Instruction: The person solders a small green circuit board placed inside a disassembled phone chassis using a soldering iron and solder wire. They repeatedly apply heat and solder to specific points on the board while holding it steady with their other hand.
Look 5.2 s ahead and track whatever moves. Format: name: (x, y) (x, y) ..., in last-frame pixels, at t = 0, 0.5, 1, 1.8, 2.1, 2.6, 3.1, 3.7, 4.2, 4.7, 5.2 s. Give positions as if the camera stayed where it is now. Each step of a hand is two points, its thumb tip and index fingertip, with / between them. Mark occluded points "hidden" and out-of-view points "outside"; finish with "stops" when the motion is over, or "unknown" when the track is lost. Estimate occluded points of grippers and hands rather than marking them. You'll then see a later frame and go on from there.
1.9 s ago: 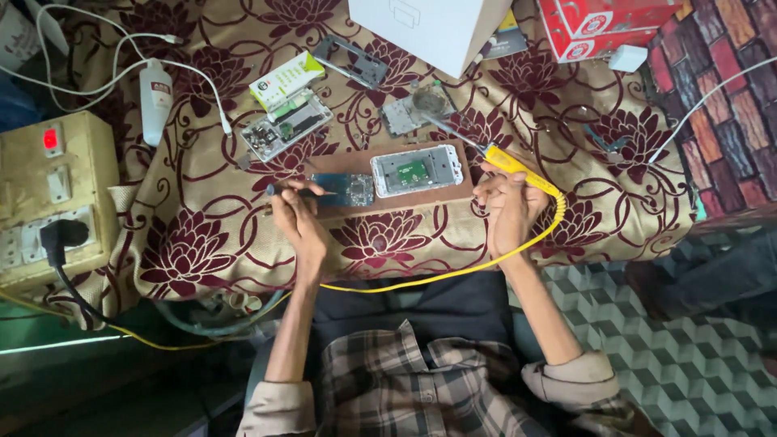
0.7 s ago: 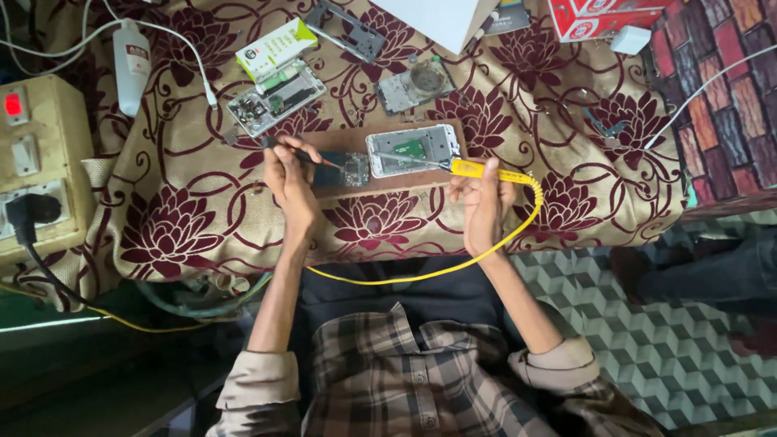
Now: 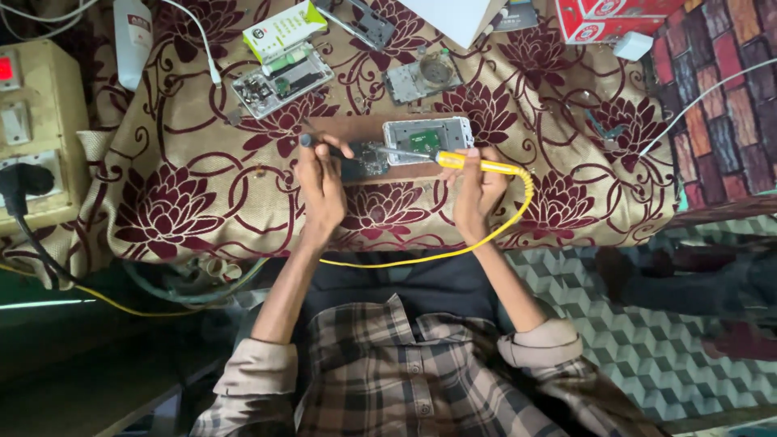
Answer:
yellow soldering iron: (444, 159) (443, 150) (438, 138) (418, 113) (427, 132) (439, 149) (440, 166) (500, 161) (533, 162) (513, 163) (503, 157)
black and orange precision screwdriver: (328, 148) (330, 155) (328, 155) (323, 156) (324, 158) (322, 159) (321, 161) (372, 132) (415, 121) (386, 127) (383, 130)
left hand: (322, 144)/(335, 143) (325, 153)/(342, 153) (327, 154)/(342, 152) (324, 160)/(337, 148) (323, 163)/(335, 152) (324, 168)/(338, 157) (323, 166)/(334, 155) (365, 130)/(378, 129) (413, 115)/(426, 123) (381, 120)/(396, 125) (381, 126)/(390, 128)
right hand: (472, 152)/(457, 159) (470, 141)/(456, 149) (460, 122)/(453, 137) (425, 92)/(433, 112) (436, 105)/(447, 135) (462, 125)/(451, 146) (465, 146)/(450, 160) (528, 158)/(515, 152) (561, 163)/(542, 163) (542, 163)/(531, 156) (531, 162)/(520, 152)

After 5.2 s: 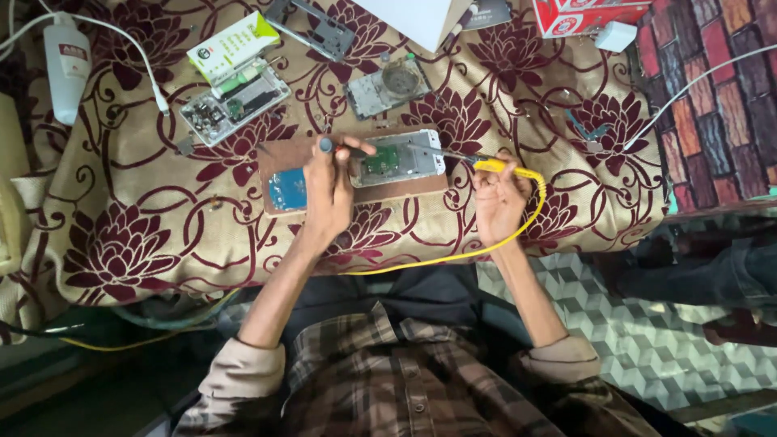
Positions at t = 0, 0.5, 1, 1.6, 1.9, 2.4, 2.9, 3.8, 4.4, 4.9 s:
yellow soldering iron: (481, 164) (493, 170) (479, 166) (480, 167) (479, 167) (457, 175) (457, 180) (447, 183) stops
black and orange precision screwdriver: (345, 149) (360, 139) (346, 134) (351, 123) (342, 131) (338, 148) (337, 155) stops
left hand: (342, 146)/(353, 147) (353, 140)/(372, 140) (338, 139)/(358, 140) (346, 127)/(362, 132) (335, 127)/(353, 135) (335, 142)/(350, 147) (329, 162)/(343, 155) (333, 163)/(340, 169) (339, 158)/(346, 162) (338, 160)/(350, 160)
right hand: (511, 168)/(498, 158) (529, 167)/(512, 158) (512, 159)/(496, 154) (512, 163)/(498, 157) (510, 162)/(497, 157) (485, 174)/(477, 166) (486, 180)/(480, 172) (475, 185)/(469, 176) stops

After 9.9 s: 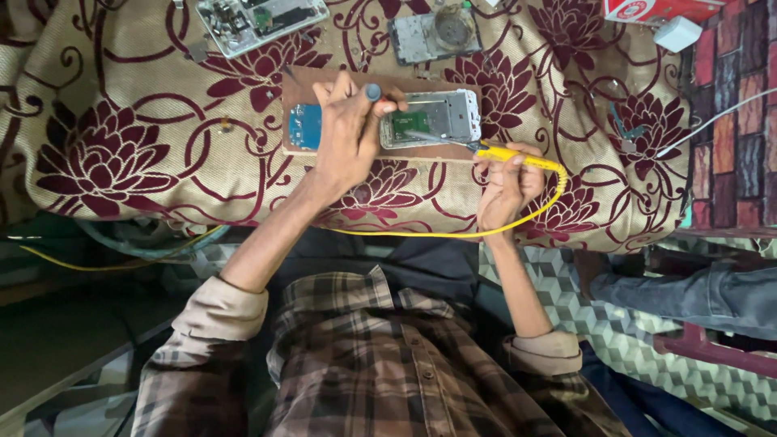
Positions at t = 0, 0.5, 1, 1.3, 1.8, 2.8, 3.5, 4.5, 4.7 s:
yellow soldering iron: (484, 152) (516, 136) (541, 90) (522, 47) (515, 45) (512, 27) (548, 69) (443, 142) (443, 141)
black and orange precision screwdriver: (382, 100) (323, 68) (231, 99) (211, 111) (204, 107) (247, 105) (289, 113) (309, 128) (309, 129)
left hand: (386, 101)/(397, 104) (307, 70)/(327, 62) (192, 89)/(224, 84) (179, 103)/(208, 95) (173, 95)/(201, 93) (224, 87)/(250, 93) (278, 105)/(295, 107) (306, 142)/(321, 132) (308, 143)/(323, 132)
right hand: (520, 154)/(513, 145) (554, 143)/(520, 141) (569, 101)/(556, 97) (552, 36)/(539, 41) (545, 27)/(530, 34) (539, 2)/(534, 17) (592, 75)/(565, 79) (474, 141)/(462, 140) (474, 140)/(462, 139)

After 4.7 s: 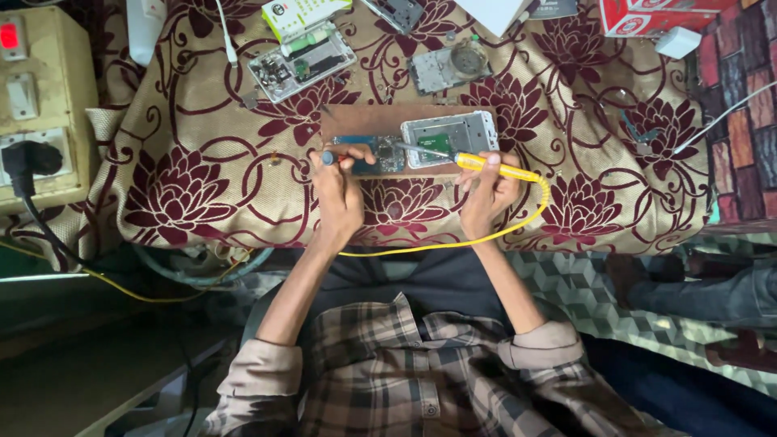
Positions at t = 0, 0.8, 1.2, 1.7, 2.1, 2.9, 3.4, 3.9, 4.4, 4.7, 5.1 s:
yellow soldering iron: (464, 160) (457, 134) (458, 151) (461, 149) (457, 133) (492, 147) (532, 154) (539, 161) (547, 165) (546, 168) (545, 172)
black and orange precision screwdriver: (344, 159) (345, 158) (343, 159) (342, 159) (343, 158) (343, 159) (341, 154) (404, 129) (438, 159) (405, 175) (401, 178)
left hand: (343, 171)/(356, 160) (341, 158)/(356, 154) (341, 159)/(356, 154) (342, 158)/(357, 154) (342, 159)/(357, 156) (343, 157)/(356, 158) (342, 152)/(355, 154) (405, 125)/(415, 129) (426, 155)/(446, 162) (402, 170)/(416, 171) (399, 185)/(415, 177)
right hand: (493, 157)/(481, 157) (477, 119)/(484, 145) (483, 142)/(480, 167) (488, 140)/(481, 159) (483, 115)/(477, 138) (520, 133)/(510, 152) (573, 154)/(540, 158) (574, 174)/(542, 164) (580, 176)/(544, 169) (578, 176)/(542, 174) (579, 177)/(555, 172)

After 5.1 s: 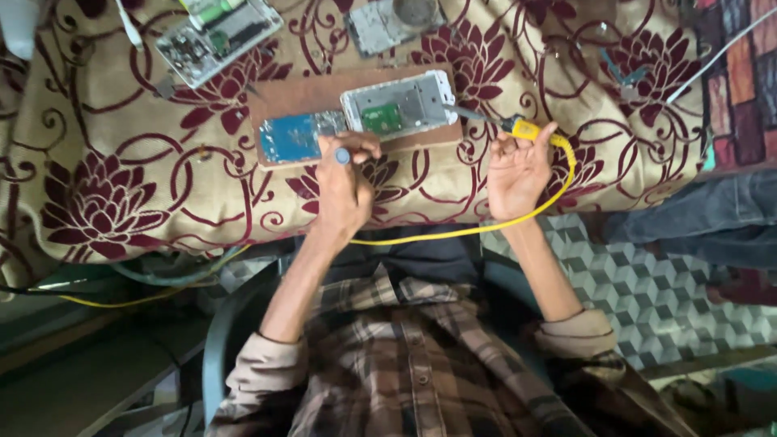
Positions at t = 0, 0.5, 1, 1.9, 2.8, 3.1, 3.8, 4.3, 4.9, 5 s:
yellow soldering iron: (518, 127) (510, 134) (520, 138) (516, 140) (517, 138) (499, 127) (501, 129) (472, 139) (471, 131) (470, 132)
black and orange precision screwdriver: (352, 154) (336, 123) (334, 97) (343, 116) (348, 80) (332, 89) (326, 61) (328, 92) (326, 108) (326, 107)
left hand: (353, 162)/(366, 152) (334, 119)/(347, 118) (336, 96)/(356, 97) (336, 112)/(354, 120) (344, 73)/(363, 83) (325, 82)/(343, 88) (319, 66)/(334, 66) (324, 86)/(341, 89) (319, 112)/(339, 105) (319, 111)/(337, 106)
right hand: (556, 130)/(530, 127) (550, 131)/(529, 131) (556, 129)/(524, 143) (554, 131)/(520, 149) (554, 127)/(520, 148) (529, 120)/(504, 125) (530, 121)/(506, 132) (510, 126)/(490, 129) (517, 126)/(492, 121) (518, 130)/(493, 122)

